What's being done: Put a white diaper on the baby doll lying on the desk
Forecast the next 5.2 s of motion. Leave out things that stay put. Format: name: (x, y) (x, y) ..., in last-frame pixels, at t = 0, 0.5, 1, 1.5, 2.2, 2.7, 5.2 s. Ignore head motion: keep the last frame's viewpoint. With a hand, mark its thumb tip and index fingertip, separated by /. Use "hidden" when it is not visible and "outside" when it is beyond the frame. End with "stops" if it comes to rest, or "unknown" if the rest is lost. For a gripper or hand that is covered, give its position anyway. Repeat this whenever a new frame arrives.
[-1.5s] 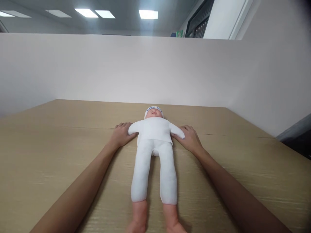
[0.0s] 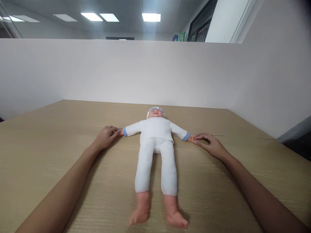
left hand: (121, 131)/(120, 134) (120, 130)/(121, 132) (131, 135)/(130, 128) (133, 135)/(133, 128) (132, 135)/(130, 125) (124, 164)/(127, 159) (131, 189)/(140, 168)
right hand: (195, 141)/(196, 140) (195, 140)/(195, 138) (185, 142)/(183, 132) (187, 140)/(186, 131) (190, 138)/(192, 130) (207, 190)/(214, 202) unknown

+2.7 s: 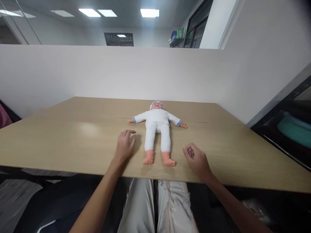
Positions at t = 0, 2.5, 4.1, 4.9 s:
baby doll in white clothes: (157, 126) (157, 126) (158, 116) (157, 113)
white diaper: (174, 206) hidden (156, 172) (156, 164)
left hand: (135, 137)/(136, 134) (140, 149)/(145, 137) (165, 129)/(171, 121) (162, 121)/(167, 115)

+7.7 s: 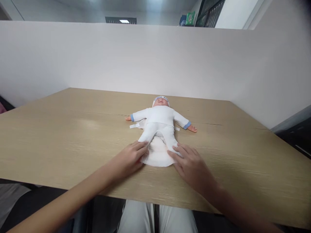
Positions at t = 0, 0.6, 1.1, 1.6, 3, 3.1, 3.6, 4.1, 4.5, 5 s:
white diaper: (158, 150) (161, 126) (159, 123) (156, 121) (159, 130) (159, 131) (160, 130) stops
left hand: (144, 161)/(147, 158) (154, 110)/(151, 117) (155, 109)/(150, 114) (154, 109)/(151, 114) (170, 126)/(167, 119) (169, 127)/(168, 120) (170, 123)/(172, 122) (174, 125)/(173, 122) (174, 130)/(175, 128) (175, 131)/(174, 130)
right hand: (173, 161)/(168, 153) (174, 120)/(173, 124) (169, 115)/(169, 120) (162, 118)/(157, 110) (179, 130)/(180, 131) (178, 130)/(180, 131) (178, 131)/(180, 130) (178, 131)/(181, 132) (179, 129)/(182, 133) (175, 121)/(180, 127)

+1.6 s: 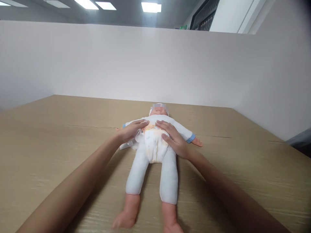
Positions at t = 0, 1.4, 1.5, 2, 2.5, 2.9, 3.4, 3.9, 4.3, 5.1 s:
white diaper: (155, 142) (158, 153) (159, 153) (160, 152) (159, 152) (159, 151) (159, 152) (161, 152) (161, 152) (165, 154)
left hand: (152, 123)/(148, 129) (174, 146)/(168, 135) (172, 146)/(170, 136) (173, 142)/(175, 140) (179, 144)/(176, 139) (179, 151)/(180, 147) (180, 154)/(179, 151) (182, 155)/(184, 134) (182, 155)/(184, 131) (162, 138)/(162, 126)
right hand: (162, 135)/(155, 124) (183, 148)/(185, 149) (183, 147)/(185, 148) (182, 148)/(185, 146) (182, 148)/(186, 149) (184, 147)/(188, 152) (180, 138)/(185, 146) (177, 138)/(179, 145) (177, 137)/(175, 142) (184, 149)/(173, 138)

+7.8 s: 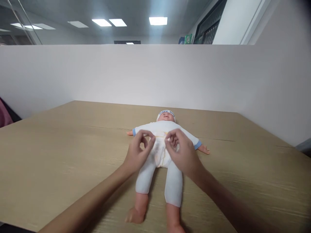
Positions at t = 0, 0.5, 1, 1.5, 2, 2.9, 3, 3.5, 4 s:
left hand: (154, 140)/(152, 140) (161, 165)/(151, 164) (159, 162)/(157, 163) (158, 160)/(151, 156) (158, 160)/(152, 153) (159, 156)/(158, 156) (159, 156)/(158, 157) (160, 156)/(160, 159) (157, 150)/(158, 154)
right hand: (167, 142)/(167, 141) (169, 169)/(171, 171) (169, 173)/(166, 168) (171, 166)/(176, 159) (172, 163)/(177, 164) (167, 161)/(166, 164) (167, 161)/(166, 162) (168, 160)/(167, 160) (170, 158)/(166, 155)

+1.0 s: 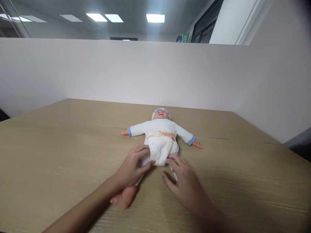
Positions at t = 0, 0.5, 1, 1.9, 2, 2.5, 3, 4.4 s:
left hand: (155, 161)/(153, 163) (154, 160)/(147, 155) (154, 159)/(148, 152) (155, 156)/(154, 156) (155, 155)/(154, 157) (156, 155)/(156, 158) (153, 149)/(154, 153) (138, 141)/(137, 138)
right hand: (165, 172)/(162, 167) (167, 165)/(172, 158) (168, 162)/(173, 163) (163, 160)/(162, 163) (163, 160)/(162, 161) (164, 159)/(163, 159) (166, 157)/(162, 154) (183, 145)/(182, 146)

